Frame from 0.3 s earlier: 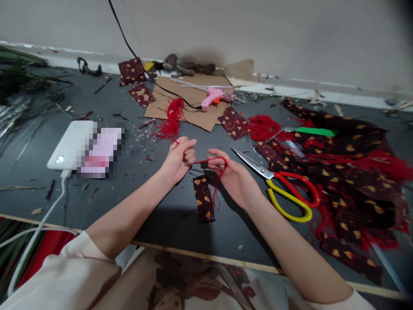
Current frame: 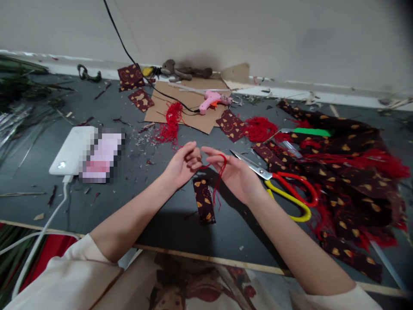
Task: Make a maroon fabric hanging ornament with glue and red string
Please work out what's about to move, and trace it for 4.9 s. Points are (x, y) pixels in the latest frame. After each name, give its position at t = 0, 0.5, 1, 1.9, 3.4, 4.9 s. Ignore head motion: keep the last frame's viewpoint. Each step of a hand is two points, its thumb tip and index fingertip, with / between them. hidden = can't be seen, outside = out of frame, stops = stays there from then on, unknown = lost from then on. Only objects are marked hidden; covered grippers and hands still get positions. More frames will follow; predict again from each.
small bundle of red string: (221, 166) (215, 151) (209, 164) (211, 162) (229, 146) (211, 158)
left hand: (197, 142)/(188, 152) (174, 131)/(203, 135) (208, 148)/(233, 162) (218, 166)/(233, 170) (222, 178)/(238, 180) (193, 147)/(218, 168)
right hand: (226, 154)/(210, 160) (229, 134)/(197, 150) (215, 127)/(202, 140) (221, 129)/(212, 131) (246, 104)/(244, 119) (217, 132)/(214, 147)

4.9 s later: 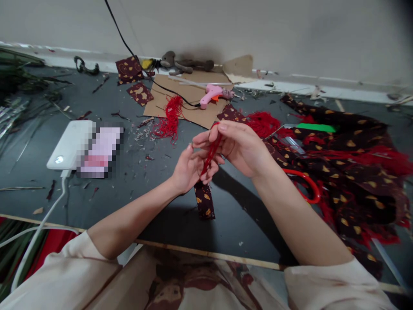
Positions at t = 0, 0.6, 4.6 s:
scissors with red and yellow handles: (290, 175) (290, 175) (271, 219)
small bundle of red string: (212, 153) (217, 144) (205, 152)
left hand: (193, 142)/(218, 164) (216, 151)/(217, 165) (209, 156)/(206, 165)
right hand: (217, 125)/(214, 141) (224, 120)/(219, 130) (292, 223)/(238, 227)

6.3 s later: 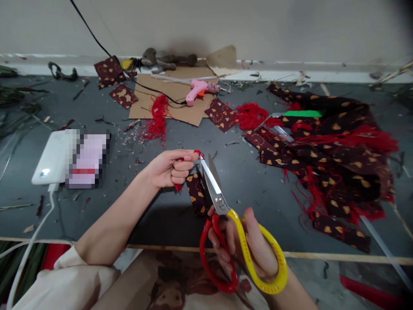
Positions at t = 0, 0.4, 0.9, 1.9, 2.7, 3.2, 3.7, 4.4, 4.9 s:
scissors with red and yellow handles: (225, 213) (223, 205) (250, 214) (319, 197) (276, 169) stops
small bundle of red string: (197, 155) (199, 161) (206, 159) (190, 162) (200, 176) (199, 170) (199, 167) (201, 169) (196, 158)
left hand: (192, 154)/(182, 159) (197, 163)/(184, 169) (197, 162)/(185, 171) (198, 159)/(185, 170) (204, 178)/(194, 184) (204, 171)/(196, 180) (202, 167)/(194, 178) (200, 146)/(211, 163) (198, 151)/(203, 151)
right hand: (244, 204)/(211, 221) (243, 195)/(205, 205) (288, 210)/(231, 215) (292, 197)/(296, 188) (199, 174)/(190, 167) (201, 170)/(201, 176) (216, 162)/(206, 153) (210, 155)/(212, 167) (205, 147)/(208, 156)

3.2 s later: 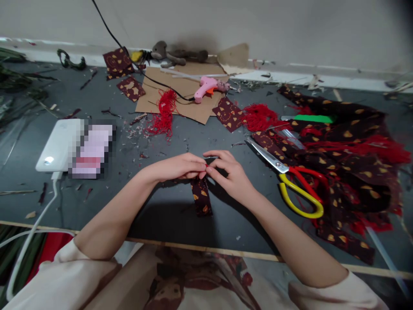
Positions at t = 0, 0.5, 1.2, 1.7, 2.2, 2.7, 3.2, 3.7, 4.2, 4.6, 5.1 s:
small bundle of red string: (205, 169) (206, 166) (208, 167) (202, 156) (201, 151) (200, 154) (198, 153) (199, 153) (199, 153) (204, 149) (208, 153)
left hand: (211, 169)/(202, 179) (209, 166)/(200, 176) (207, 144)/(218, 162) (205, 149)/(211, 150) (201, 144)/(205, 144) (199, 140)/(209, 144) (202, 149)/(208, 145) (201, 146)/(208, 150) (205, 154)/(208, 147) (210, 157)/(213, 149) (213, 150)/(214, 162)
right hand: (207, 169)/(206, 175) (223, 162)/(213, 151) (218, 153)/(219, 167) (212, 146)/(215, 155) (209, 146)/(207, 156) (202, 147)/(199, 154) (202, 151)/(195, 156) (202, 150)/(197, 154) (203, 148)/(205, 161) (208, 144)/(203, 144) (210, 144)/(209, 148)

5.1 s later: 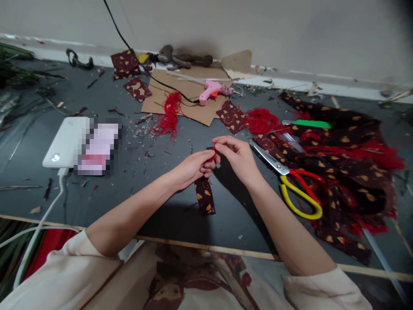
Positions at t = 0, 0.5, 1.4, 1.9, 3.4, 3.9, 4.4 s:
scissors with red and yellow handles: (287, 174) (287, 174) (287, 174) (287, 174) hidden hidden (262, 202)
small bundle of red string: (213, 153) (213, 158) (210, 153) (215, 146) (208, 142) (212, 146) (215, 149)
left hand: (218, 151)/(219, 162) (218, 152)/(220, 164) (217, 152)/(221, 161) (218, 149)/(214, 162) (209, 144)/(211, 155) (210, 151)/(210, 160) (212, 153)/(210, 162)
right hand: (215, 145)/(214, 148) (215, 145)/(210, 148) (213, 145)/(207, 146) (224, 146)/(216, 140) unknown

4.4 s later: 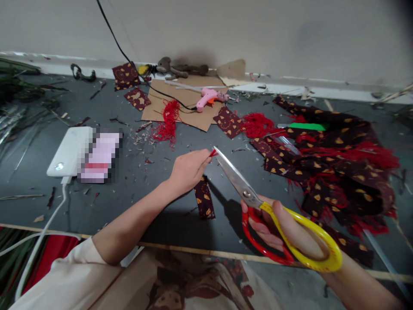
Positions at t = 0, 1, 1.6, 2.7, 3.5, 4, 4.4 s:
scissors with red and yellow handles: (258, 205) (251, 208) (289, 170) (274, 156) stops
small bundle of red string: (212, 154) (216, 159) (213, 153) (221, 171) (224, 162) (224, 164) (227, 166)
left hand: (209, 158)/(208, 167) (214, 163)/(208, 170) (214, 155)/(210, 168) (222, 165)/(220, 178) (221, 160)/(215, 172) (224, 163)/(215, 174) (220, 165)/(223, 162)
right hand: (267, 198)/(245, 215) (260, 200)/(236, 213) (284, 175)/(286, 164) (222, 167)/(222, 170) (220, 168)/(219, 164) (221, 169)/(221, 167) (227, 168)/(225, 170)

